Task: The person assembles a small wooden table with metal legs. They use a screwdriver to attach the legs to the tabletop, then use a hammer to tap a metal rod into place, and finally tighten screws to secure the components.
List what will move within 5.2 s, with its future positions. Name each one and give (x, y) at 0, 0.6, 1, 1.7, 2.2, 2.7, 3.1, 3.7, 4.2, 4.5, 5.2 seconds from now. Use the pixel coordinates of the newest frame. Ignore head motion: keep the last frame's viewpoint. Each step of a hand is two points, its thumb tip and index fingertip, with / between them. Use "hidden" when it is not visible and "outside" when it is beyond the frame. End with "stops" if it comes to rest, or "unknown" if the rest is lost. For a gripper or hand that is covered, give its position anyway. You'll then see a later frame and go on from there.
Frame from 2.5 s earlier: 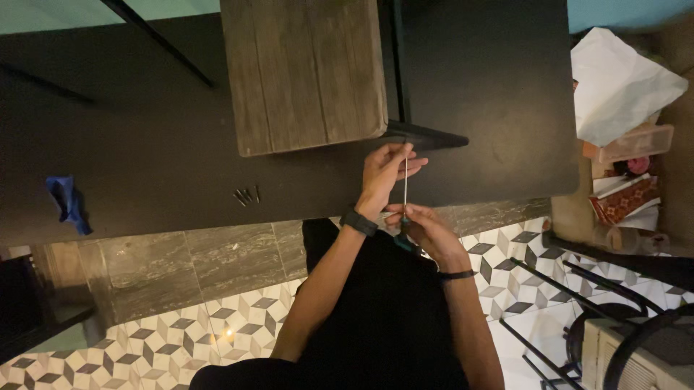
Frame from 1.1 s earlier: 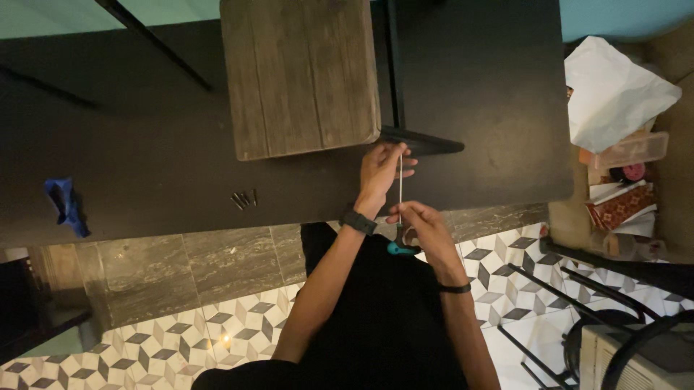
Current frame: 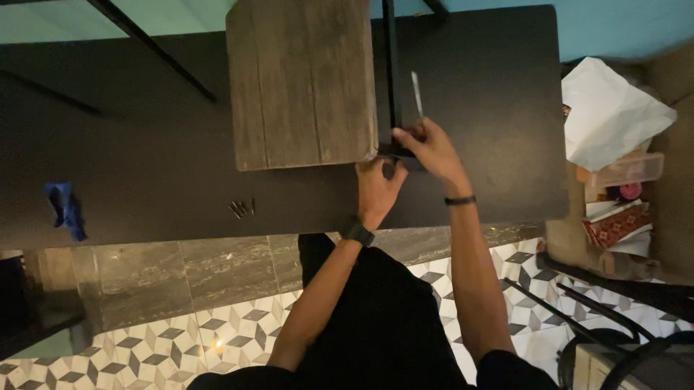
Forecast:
T-handle screwdriver with teal and black grip: (421, 117) (411, 106) (411, 105) (413, 103) (414, 98) (412, 94) (414, 93) (414, 93) (411, 90) stops
black metal crossbar: (393, 69) (392, 60) (392, 57) (396, 57) (393, 54) stops
left hand: (405, 164)/(394, 165) (404, 167)/(395, 169) (403, 167)/(394, 168) (404, 170)/(398, 171) (404, 170)/(398, 170) (400, 170)/(397, 170) (403, 170)/(399, 171) (407, 165)/(402, 167) (401, 164)/(403, 175) stops
right hand: (399, 133)/(414, 138) (391, 123)/(404, 124) (391, 122)/(401, 123) (395, 116)/(398, 118) (394, 113)/(402, 115) (392, 105)/(403, 113) (390, 106)/(407, 111) (393, 100)/(404, 109) (393, 99)/(399, 109) (393, 97)/(398, 106) (391, 96)/(393, 105)

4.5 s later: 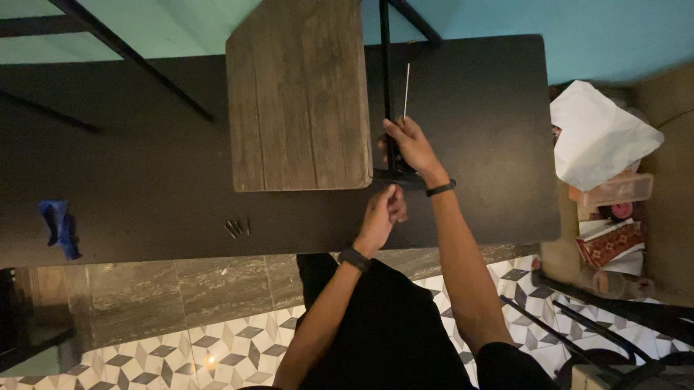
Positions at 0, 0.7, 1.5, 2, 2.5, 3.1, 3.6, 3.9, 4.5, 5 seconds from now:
T-handle screwdriver with teal and black grip: (404, 116) (402, 117) (404, 121) (420, 148) (413, 188) (379, 216) (372, 215) (365, 198) (357, 195) (356, 194)
small wooden table with black metal legs: (299, 90) (299, 92) (300, 93) (321, 95) (328, 114) (322, 128) (371, 118) (368, 103) (361, 97) (359, 91)
black metal crossbar: (386, 79) (386, 81) (388, 84) (414, 97) (416, 136) (403, 170) (404, 195) (396, 186) (388, 182) (386, 179)
left hand: (392, 184)/(399, 199) (387, 187)/(400, 196) (391, 190)/(392, 194) (389, 213)/(387, 209) (371, 244)/(365, 237) (317, 255)/(316, 249) (296, 224)/(296, 222) (281, 208)/(281, 208) (272, 202)/(277, 197) (274, 194)/(280, 196)
right hand: (388, 121)/(393, 130) (385, 120)/(388, 129) (388, 124)/(393, 134) (403, 145)/(411, 161) (396, 183)/(399, 198) (367, 204)/(368, 221) (357, 202)/(354, 215) (344, 190)/(346, 199) (335, 185)/(341, 184) (325, 183)/(339, 190)

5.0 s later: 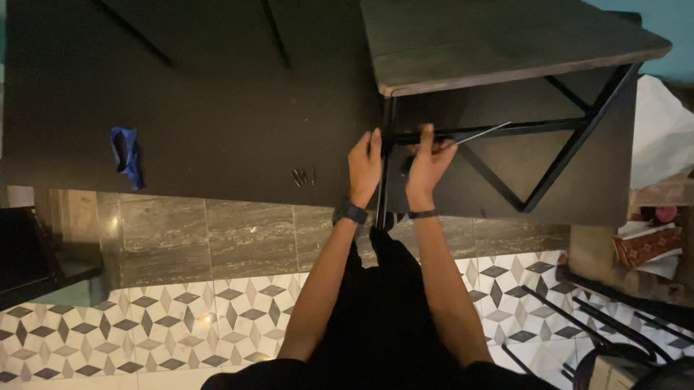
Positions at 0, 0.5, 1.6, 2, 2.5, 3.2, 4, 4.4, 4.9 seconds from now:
T-handle screwdriver with teal and black grip: (455, 144) (444, 148) (443, 154) (446, 152) (446, 150) (444, 146) (459, 149) (458, 152) (460, 155)
small wooden table with black metal legs: (493, 32) (499, 38) (495, 46) (499, 44) (497, 42) (479, 49) (463, 71) (468, 78) (494, 74)
black metal crossbar: (493, 130) (494, 134) (491, 139) (494, 137) (495, 136) (496, 132) (485, 136) (486, 139) (511, 140)
small dark screw: hidden hidden hidden hidden (372, 125) (323, 172) (291, 179) hidden hidden
left hand: (376, 133)/(375, 138) (379, 136)/(376, 145) (379, 136)/(378, 153) (375, 139)/(378, 157) (355, 127)/(363, 142) (320, 179)/(325, 176) (297, 183)/(289, 186) (293, 184)/(292, 182) (292, 172)/(286, 170)
right hand: (427, 129)/(435, 140) (413, 135)/(425, 142) (420, 137)/(428, 150) (420, 136)/(430, 150) (423, 132)/(432, 148) (419, 128)/(428, 144) (437, 130)/(446, 137) (437, 134)/(444, 145) (436, 139)/(441, 148)

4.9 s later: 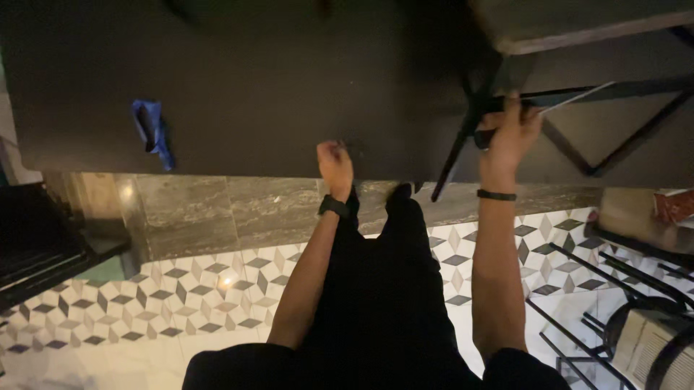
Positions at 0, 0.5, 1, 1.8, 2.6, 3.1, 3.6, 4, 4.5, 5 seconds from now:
T-handle screwdriver with teal and black grip: (540, 113) (518, 109) (612, 116) (635, 126) (522, 122) (521, 147) (485, 166) (414, 178) (379, 162) (358, 116)
small wooden table with black metal legs: (586, 16) outside outside outside outside outside (531, 3) stops
black metal crossbar: (596, 93) (577, 91) (570, 87) (513, 114) (504, 119) (492, 140) (450, 161) (365, 168) (310, 151) (290, 120)
left hand: (339, 143)/(333, 141) (466, 107)/(447, 92) (475, 96)/(449, 86) (461, 86)/(449, 91) (459, 99)/(431, 78) (436, 131)/(415, 117) (446, 156)/(443, 146) (345, 135)/(342, 132) (288, 135)/(283, 133) (264, 111)/(265, 113)
right hand: (513, 96)/(518, 106) (486, 95)/(490, 101) (600, 95)/(600, 97) (609, 118)/(616, 119) (500, 138)/(514, 132) (491, 167)/(515, 167) (456, 193)/(480, 184) (391, 207)/(409, 194) (364, 185)/(376, 169) (343, 138)/(355, 127)

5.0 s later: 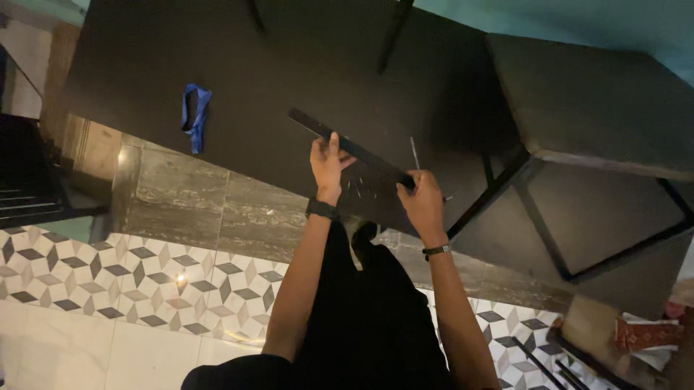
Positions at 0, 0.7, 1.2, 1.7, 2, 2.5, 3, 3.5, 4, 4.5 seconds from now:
T-handle screwdriver with teal and black grip: (419, 170) (368, 75) (356, 68) (364, 70) (406, 99) (588, 222) outside outside outside (627, 269)
small wooden table with black metal legs: (602, 106) (602, 106) (602, 106) (602, 106) (602, 106) (614, 119) (581, 117) (591, 113) (579, 105) (609, 88)
black metal crossbar: (358, 152) (317, 78) (308, 64) (314, 67) stops
left hand: (335, 134)/(331, 134) (294, 79)/(296, 85) (288, 67)/(285, 72) (292, 76)/(296, 80) (329, 94)/(332, 97) (532, 157)/(534, 149) (517, 144)/(527, 156) (516, 138)/(521, 153) (516, 117)/(518, 128) (551, 134)/(552, 149)
right hand: (398, 184)/(413, 178) (358, 88)/(368, 76) (350, 81)/(359, 76) (356, 82)/(364, 77) (382, 104)/(392, 117) (559, 213)/(557, 234) (670, 226)/outside (683, 223)/(690, 243) (672, 227)/(681, 245) (605, 259)/(587, 277)

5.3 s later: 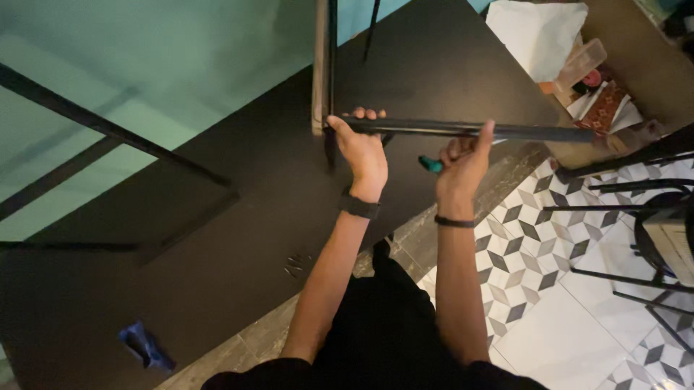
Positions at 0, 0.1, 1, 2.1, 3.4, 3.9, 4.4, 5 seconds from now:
T-handle screwdriver with teal and black grip: (445, 160) (449, 150) (493, 146) (387, 160) (447, 147) (458, 130) (465, 120) (470, 113)
small wooden table with black metal legs: (323, 49) (329, 53) (335, 85) (370, 115) (356, 96) stops
left hand: (331, 120)/(350, 117) (343, 116)/(364, 117) (357, 152)/(339, 122) (364, 194)/(354, 189) (449, 153)/(449, 146) (453, 141)/(452, 144) (425, 126)/(422, 111) (421, 125)/(429, 110)
right hand: (491, 130)/(471, 136) (489, 117)/(475, 122) (526, 109)/(524, 114) (361, 172)/(374, 165) (458, 145)/(455, 140) (475, 128)/(474, 130) (474, 121)/(476, 123) (477, 113)/(480, 119)

